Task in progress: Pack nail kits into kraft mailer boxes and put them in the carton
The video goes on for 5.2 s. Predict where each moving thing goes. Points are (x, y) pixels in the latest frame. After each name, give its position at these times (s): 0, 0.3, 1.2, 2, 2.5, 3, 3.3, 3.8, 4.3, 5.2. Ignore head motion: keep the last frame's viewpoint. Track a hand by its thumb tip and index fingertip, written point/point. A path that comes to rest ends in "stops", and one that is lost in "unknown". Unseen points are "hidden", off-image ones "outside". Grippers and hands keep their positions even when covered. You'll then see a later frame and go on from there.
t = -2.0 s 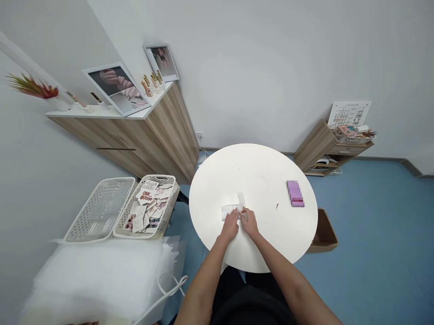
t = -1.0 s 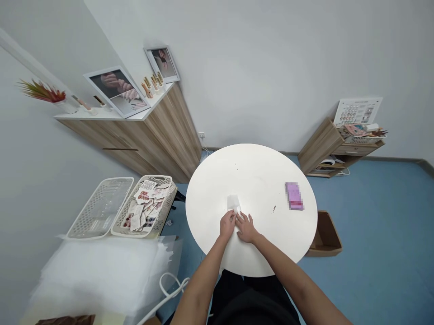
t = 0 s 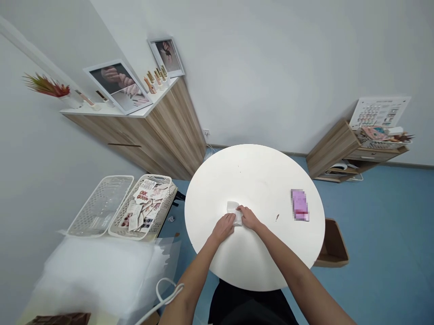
white foam-wrapped nail kit: (235, 213) (236, 207) (230, 204) stops
kraft mailer box: (53, 320) (53, 320) (53, 320) (53, 320) (93, 314) (97, 309) (93, 311) (71, 308) (187, 207) (244, 215)
left hand: (233, 226)/(237, 217) (232, 209)/(234, 203) (222, 231)/(225, 218) outside outside outside outside outside (147, 308)/(157, 281) (235, 260)/(242, 248)
right hand: (245, 218)/(236, 210) (245, 215)/(239, 205) (239, 225)/(231, 210) (165, 271)/(158, 265) outside outside outside outside (172, 273)/(168, 265) (261, 260)/(251, 250)

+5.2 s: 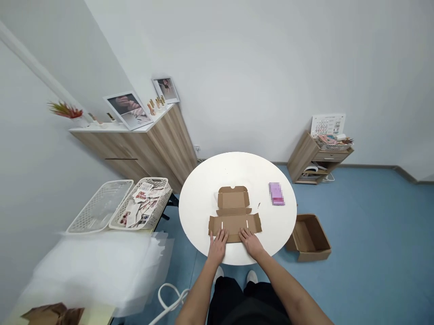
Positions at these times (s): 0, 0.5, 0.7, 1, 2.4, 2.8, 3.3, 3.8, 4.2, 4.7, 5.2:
left hand: (224, 242)/(230, 232) (224, 236)/(228, 231) (226, 233)/(231, 231) (232, 231)/(238, 230) (238, 230)/(234, 208) (239, 229)/(234, 209) unknown

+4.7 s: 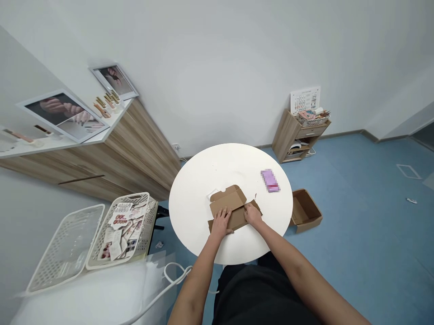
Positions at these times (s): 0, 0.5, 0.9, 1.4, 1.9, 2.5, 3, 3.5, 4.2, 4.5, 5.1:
kraft mailer box: (231, 209) (231, 209) (230, 208) (230, 209) (233, 211) (242, 207) (241, 209) (242, 208) (242, 207) (243, 209) (245, 208)
left hand: (232, 233)/(232, 209) (233, 232)/(232, 209) (234, 233)/(232, 208) (236, 234)/(232, 208) (237, 234)/(234, 208) (240, 225)/(236, 206) (234, 224)/(233, 228) (234, 221)/(235, 221) (227, 216)/(223, 210) (224, 222)/(225, 225) (237, 219)/(234, 218)

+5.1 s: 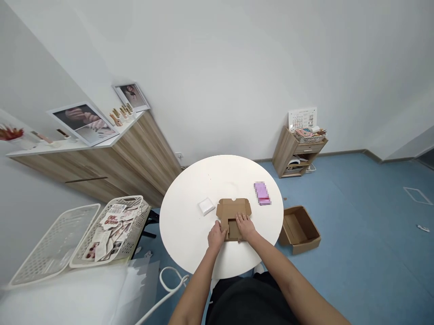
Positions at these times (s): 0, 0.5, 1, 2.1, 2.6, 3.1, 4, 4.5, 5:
white foam-wrapped nail kit: (206, 206) (206, 206) (206, 206) hidden (231, 212) (230, 216) (230, 216) hidden hidden
kraft mailer box: (233, 219) (232, 217) (229, 210) (228, 203) (228, 201) (227, 203) (229, 211) (230, 222) (231, 224)
right hand: (238, 244)/(234, 215) (238, 241)/(234, 213) (235, 233)/(230, 206) (235, 208)/(236, 201) (235, 215)/(236, 209) (240, 202)/(241, 200) (243, 204)/(238, 201) (249, 235)/(241, 220) (249, 236)/(242, 221)

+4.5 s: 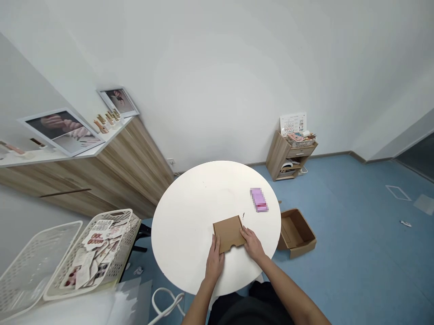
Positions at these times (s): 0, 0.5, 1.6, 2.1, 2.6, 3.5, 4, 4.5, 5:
kraft mailer box: (229, 233) (230, 234) (225, 223) (225, 225) (226, 224) (227, 226) (226, 224) (283, 226) (330, 226)
right hand: (249, 245)/(240, 229) (249, 246)/(241, 230) (240, 216)/(241, 217) (238, 221)/(237, 218) (241, 219)/(239, 218) (240, 227)/(236, 215) (242, 228)/(235, 218) (296, 233)/(294, 218) (346, 230)/(339, 221)

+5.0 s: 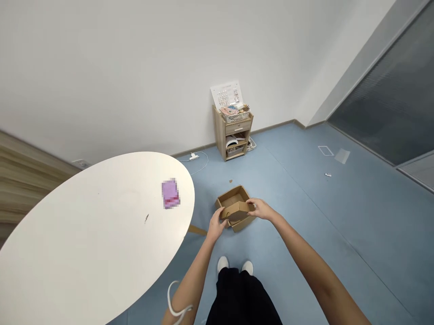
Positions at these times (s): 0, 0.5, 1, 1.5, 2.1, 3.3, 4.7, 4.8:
kraft mailer box: (237, 211) (235, 210) (232, 217) (232, 218) (229, 237) hidden hidden hidden
left hand: (225, 220)/(225, 208) (229, 229)/(230, 221) (231, 225)/(233, 219) (228, 228)/(228, 224) (180, 300)/(181, 290) outside unknown
right hand: (249, 213)/(245, 205) (240, 209)/(236, 207) (235, 216)/(232, 214) (238, 218)/(233, 214) (233, 248)/(230, 251) outside outside outside

